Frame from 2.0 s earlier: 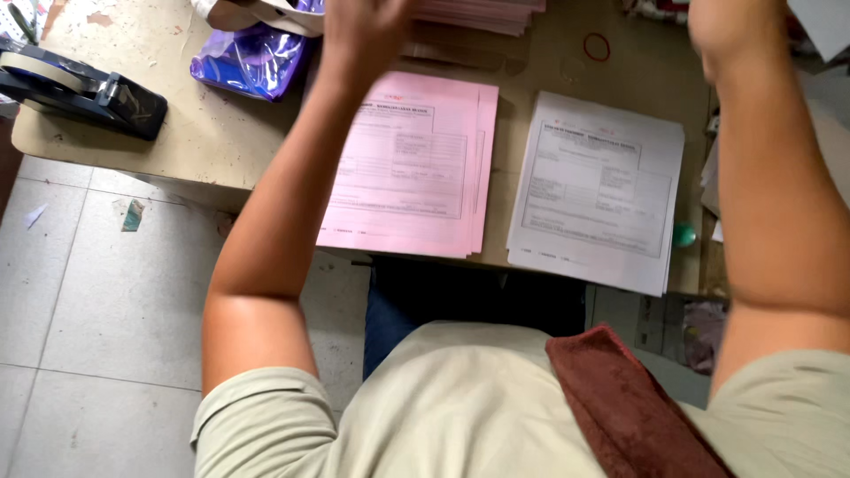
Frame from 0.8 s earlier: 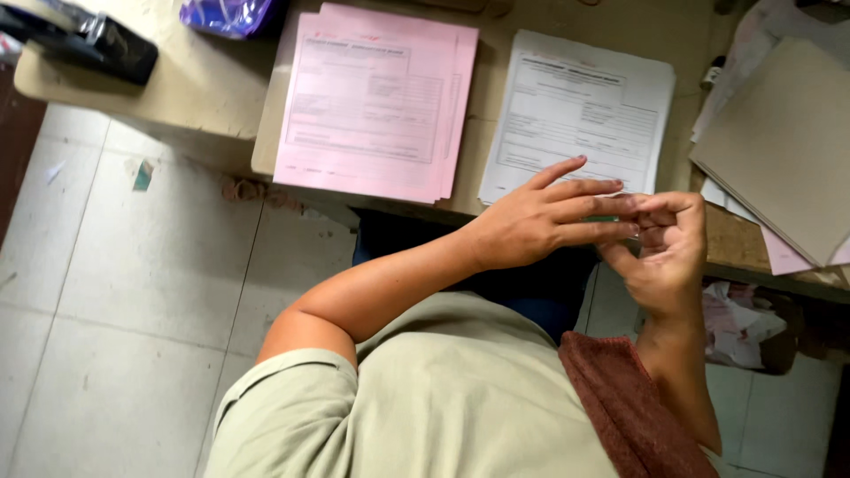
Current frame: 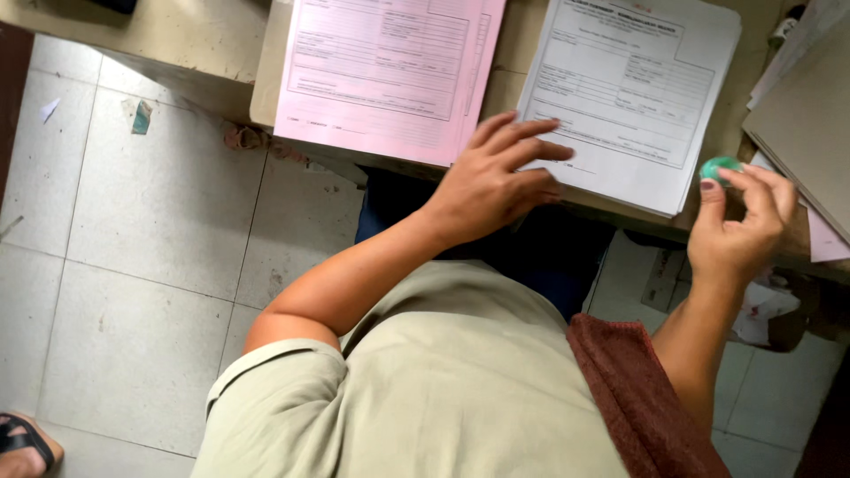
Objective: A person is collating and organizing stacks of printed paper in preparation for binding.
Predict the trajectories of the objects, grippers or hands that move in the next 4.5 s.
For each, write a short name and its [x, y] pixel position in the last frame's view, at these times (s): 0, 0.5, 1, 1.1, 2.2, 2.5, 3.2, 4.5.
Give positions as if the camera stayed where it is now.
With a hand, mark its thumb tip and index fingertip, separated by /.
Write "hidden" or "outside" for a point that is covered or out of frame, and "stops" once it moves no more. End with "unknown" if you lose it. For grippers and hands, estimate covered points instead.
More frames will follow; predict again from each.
bundle of interleaved white and pink forms: hidden hidden hidden [603, 111] [401, 71] [397, 64] [501, 71] [568, 99]
left hand: [562, 200]/[554, 190] [370, 80]/[299, 19] [515, 187]/[530, 108] [538, 222]/[560, 177] [394, 150]/[397, 141] [379, 135]/[372, 119] [420, 130]/[495, 116] [523, 136]/[591, 100]
right hand: [712, 178]/[718, 175] [706, 185]/[724, 179] [603, 212]/[601, 201] [582, 213]/[581, 202] [629, 191]/[620, 186] [597, 186]/[588, 182] [574, 204]/[591, 190] [567, 209]/[602, 183]

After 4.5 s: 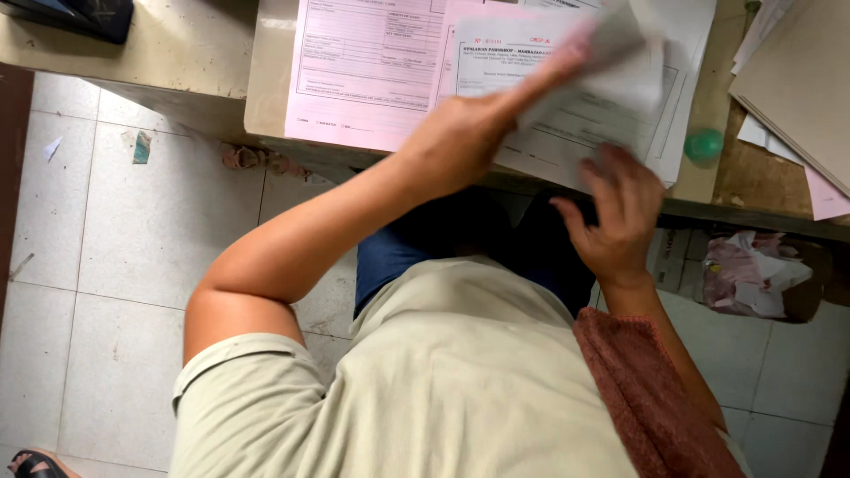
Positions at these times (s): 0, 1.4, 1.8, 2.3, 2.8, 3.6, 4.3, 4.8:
bundle of interleaved white and pink forms: [545, 80] [411, 44] [477, 43] [449, 58] [385, 73] [434, 40] [439, 64] [403, 49]
left hand: [506, 122]/[565, 78] [392, 81]/[411, 63] [450, 94]/[504, 55] [475, 85]/[542, 43] [397, 141]/[397, 137] [408, 95]/[459, 86] [452, 141]/[449, 131] [418, 126]/[428, 127]
right hand: [557, 191]/[589, 162] [660, 185]/[657, 182] [563, 182]/[557, 183] [569, 183]/[577, 168] [604, 175]/[600, 173] [586, 185]/[587, 180] [523, 177]/[524, 174] [582, 186]/[596, 167]

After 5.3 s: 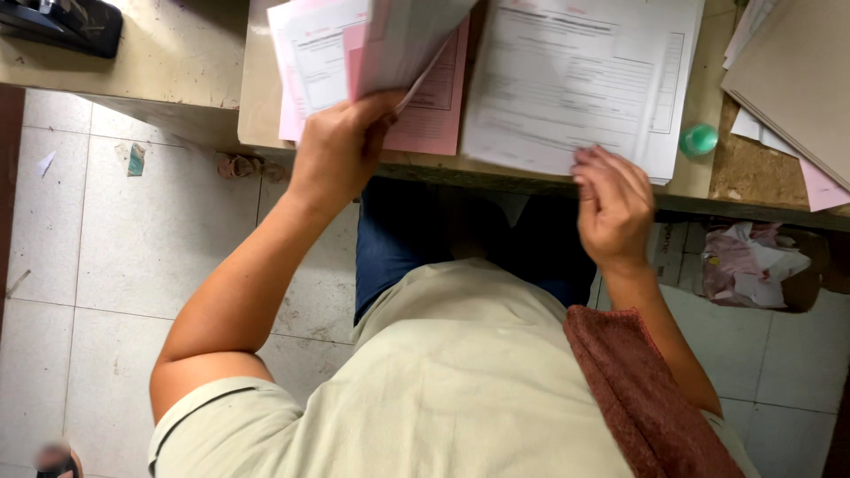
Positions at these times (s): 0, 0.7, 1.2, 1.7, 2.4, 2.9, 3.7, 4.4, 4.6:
bundle of interleaved white and pink forms: [365, 60] [502, 85] [361, 84] [474, 101] [358, 84] [468, 101] [385, 57] [368, 74] [357, 82]
left hand: [391, 127]/[395, 126] [452, 125]/[492, 93] [373, 157]/[369, 172] [488, 185]/[475, 172] [381, 148]/[382, 147] [460, 176]/[472, 164] [402, 126]/[414, 119] [374, 152]/[391, 131] [377, 150]/[376, 153]
right hand: [575, 176]/[570, 170] [527, 180]/[539, 154] [621, 174]/[605, 169] [531, 178]/[533, 169] [594, 178]/[589, 170] [520, 185]/[539, 155] [540, 176]/[533, 166] [602, 187]/[597, 174] [596, 182]/[589, 170]

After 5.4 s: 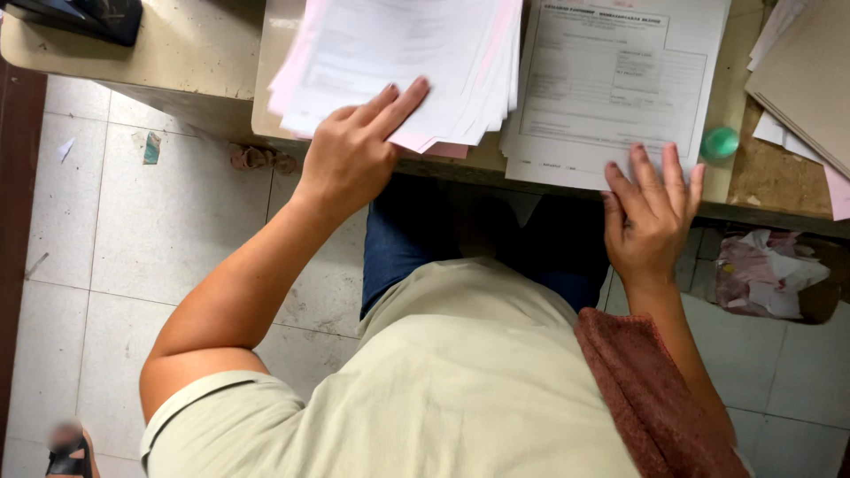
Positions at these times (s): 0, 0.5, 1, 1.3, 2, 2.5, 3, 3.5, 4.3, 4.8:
bundle of interleaved white and pink forms: [398, 64] [422, 61] [409, 47] [374, 83] [444, 56] [377, 79] [488, 94] [365, 77] [464, 86] [382, 59]
left hand: [394, 133]/[409, 117] [431, 131]/[442, 123] [412, 122]/[449, 104] [394, 154]/[398, 152] [405, 137]/[468, 102] [389, 144]/[393, 136] [466, 165]/[486, 149] [393, 154]/[388, 149] [485, 176]/[488, 133] [401, 116]/[414, 84]
right hand: [604, 186]/[605, 167] [539, 179]/[533, 167] [596, 188]/[610, 159] [603, 189]/[599, 170] [583, 184]/[619, 140] [583, 191]/[593, 167] [561, 179]/[583, 141] [604, 185]/[602, 169] [519, 179]/[517, 167] [604, 184]/[603, 161]

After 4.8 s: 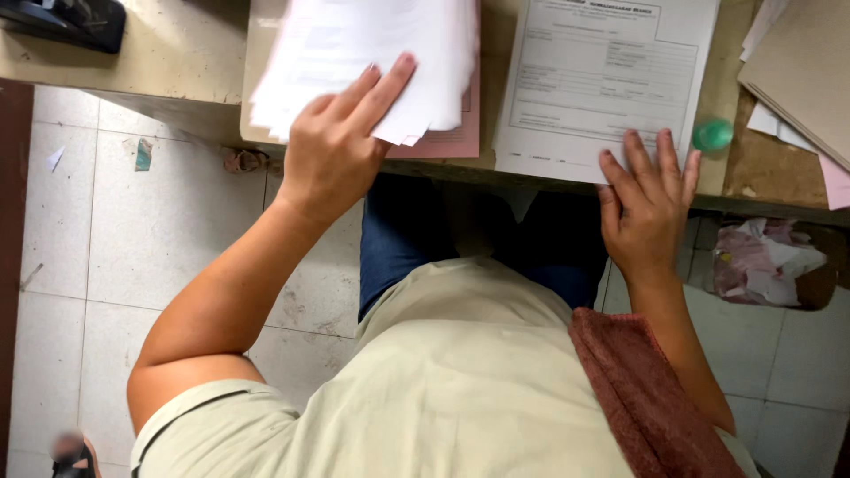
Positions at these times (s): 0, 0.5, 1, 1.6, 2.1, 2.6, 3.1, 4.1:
bundle of interleaved white and pink forms: [369, 60] [359, 67] [466, 95] [371, 85] [458, 101] [388, 71] [355, 83] [385, 76]
left hand: [391, 117]/[403, 84] [378, 145]/[377, 130] [442, 171]/[493, 139] [393, 158]/[400, 152] [479, 187]/[471, 166] [410, 140]/[408, 125] [386, 165]/[378, 149] [394, 123]/[388, 108]
right hand: [599, 180]/[598, 156] [589, 167]/[580, 149] [543, 174]/[563, 147] [615, 174]/[603, 162] [514, 178]/[513, 161] [602, 179]/[596, 159] [589, 159]/[584, 141] [593, 184]/[588, 152]

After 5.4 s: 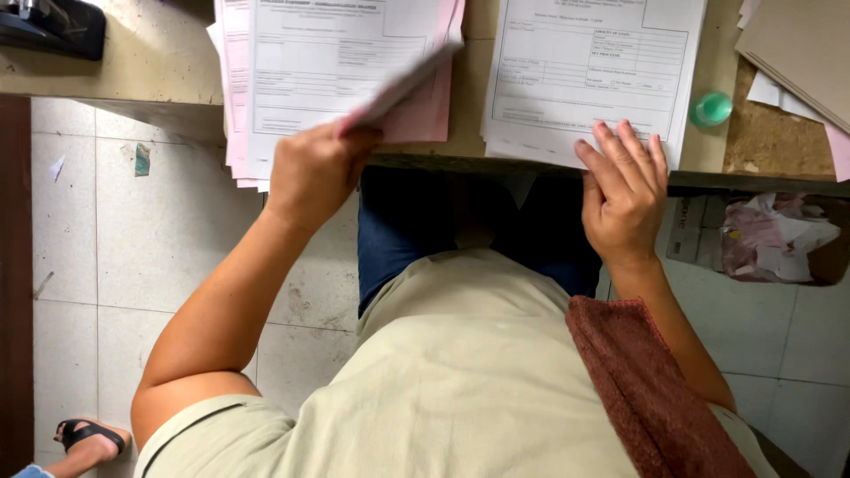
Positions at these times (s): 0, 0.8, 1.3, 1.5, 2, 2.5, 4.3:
bundle of interleaved white and pink forms: [343, 77] [364, 61] [318, 62] [435, 80] [339, 55] [326, 47] [556, 94]
left hand: [369, 136]/[373, 135] [370, 111]/[385, 65] [359, 108]/[365, 103] [438, 159]/[441, 147] [382, 123]/[395, 121] [352, 100]/[371, 90] [554, 127]/[582, 121]
right hand: [583, 164]/[575, 146] [580, 170]/[597, 128] [558, 164]/[549, 138] [509, 172]/[500, 153] [581, 163]/[579, 153] [578, 166]/[574, 156] [582, 181]/[597, 152]

